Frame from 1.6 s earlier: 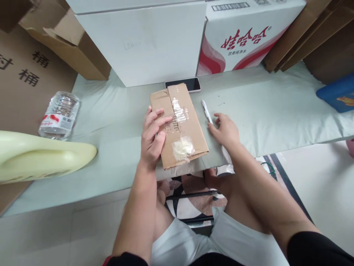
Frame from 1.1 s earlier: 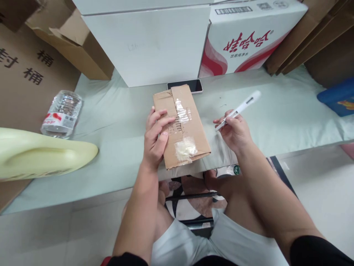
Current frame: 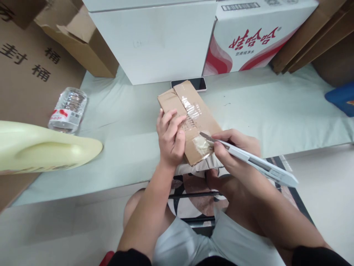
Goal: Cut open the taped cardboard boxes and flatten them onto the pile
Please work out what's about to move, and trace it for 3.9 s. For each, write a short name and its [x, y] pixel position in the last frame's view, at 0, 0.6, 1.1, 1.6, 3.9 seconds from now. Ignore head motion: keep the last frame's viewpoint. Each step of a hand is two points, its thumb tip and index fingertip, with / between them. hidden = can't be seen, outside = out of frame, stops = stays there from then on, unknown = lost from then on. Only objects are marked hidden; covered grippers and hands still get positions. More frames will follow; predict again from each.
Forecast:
small taped brown cardboard box: [189, 122] [190, 121] [191, 122] [192, 122] [198, 111]
white utility knife: [250, 159] [250, 161] [265, 163] [281, 143] hidden
left hand: [180, 130]/[186, 118] [179, 130]/[186, 119] [179, 130]/[186, 118] [176, 129]/[182, 117] [150, 124]/[156, 110]
right hand: [215, 143]/[210, 142] [216, 146]/[211, 148] [225, 150]/[219, 153] [262, 137]/[256, 144] [216, 133]/[213, 118]

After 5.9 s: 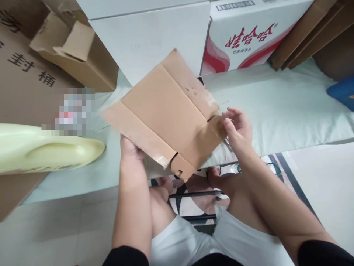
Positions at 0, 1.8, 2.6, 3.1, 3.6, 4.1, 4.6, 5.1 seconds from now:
small taped brown cardboard box: [165, 115] outside [340, 12] hidden hidden hidden hidden hidden
small taped brown cardboard box: [88, 61] [88, 61] [88, 61] [88, 61] [88, 61] [68, 69] [43, 70] [52, 70]
left hand: [126, 117]/[137, 117] [151, 116]/[158, 117] [152, 116]/[160, 118] [104, 134]/[120, 129] [57, 145]/[77, 140] [64, 145]/[81, 140] [79, 136]/[95, 137] [81, 133]/[94, 133]
right hand: [223, 121]/[225, 111] [351, 23]/outside [309, 49]/[324, 34] [214, 21]/[226, 22] [58, 78]/[73, 84] [62, 84]/[78, 86] [85, 93]/[90, 96] [79, 83]/[81, 88]

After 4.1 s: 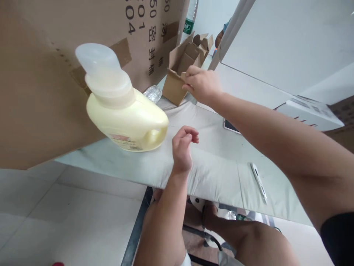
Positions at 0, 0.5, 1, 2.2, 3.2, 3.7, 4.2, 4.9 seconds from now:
small taped brown cardboard box: [180, 74] [183, 73] [181, 73] [264, 157] [264, 147] [270, 161] [274, 164] [273, 164]
white utility knife: [259, 183] [259, 183] [259, 183] hidden hidden hidden hidden [281, 162]
left hand: [191, 135]/[196, 136] [201, 133]/[205, 139] [194, 130]/[200, 134] [234, 131]/[231, 138] unknown
right hand: [184, 85]/[185, 90] [194, 99]/[189, 100] [186, 88]/[181, 90] [274, 175]/[289, 161] [300, 190]/[272, 161] [302, 182]/[281, 173] [282, 185]/[267, 172] [283, 162]/[277, 157]

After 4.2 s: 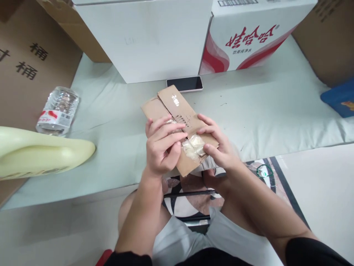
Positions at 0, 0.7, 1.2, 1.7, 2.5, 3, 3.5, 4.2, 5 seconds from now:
white utility knife: hidden [232, 109] [289, 166] [268, 174] [244, 183] [245, 186] [255, 195] hidden hidden
left hand: [177, 141]/[189, 138] [173, 139]/[187, 139] [174, 138]/[188, 138] [174, 139]/[189, 138] [173, 139]/[189, 139] [173, 139]/[189, 137] [173, 139]/[189, 139] [173, 138]/[185, 135] [183, 147]/[181, 135]
right hand: [201, 148]/[195, 136] [229, 109]/[226, 106] [279, 150]/[265, 148] unknown

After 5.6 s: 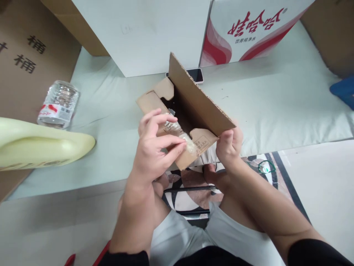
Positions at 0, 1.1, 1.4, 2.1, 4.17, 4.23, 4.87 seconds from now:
small taped brown cardboard box: [185, 118] [182, 117] [181, 117] [155, 113] [160, 124] [156, 120] [180, 76]
left hand: [182, 140]/[183, 144] [181, 134]/[186, 116] [187, 139]/[190, 122] [121, 122]/[128, 126] [115, 117]/[128, 127] [109, 117]/[125, 125] [97, 117]/[118, 109]
right hand: [228, 133]/[211, 125] [224, 133]/[210, 129] [221, 134]/[208, 127] [192, 135]/[188, 123] [214, 121]/[225, 106] [218, 118]/[227, 106] [226, 118]/[225, 120]

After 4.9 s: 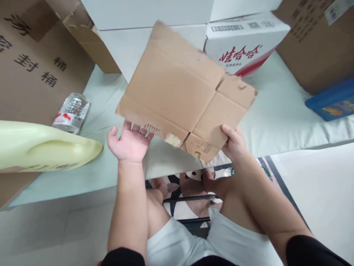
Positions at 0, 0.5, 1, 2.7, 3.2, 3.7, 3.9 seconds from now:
small taped brown cardboard box: [183, 92] [351, 73] [306, 25] hidden [268, 58] stops
narrow open brown cardboard box: [97, 43] [97, 43] [97, 43] [86, 62] [131, 125] [139, 133] [140, 136]
left hand: [114, 124]/[132, 117] [124, 122]/[138, 119] [139, 118]/[150, 120] [76, 130]/[89, 127] [72, 150]/[47, 147] [102, 125]/[102, 124] [100, 127]/[96, 124]
right hand: [221, 125]/[220, 127] [320, 121]/[319, 128] [287, 64]/[299, 58] [91, 68]/[89, 62] [159, 126]/[161, 129] [193, 152]/[190, 152] [189, 158]/[185, 157]

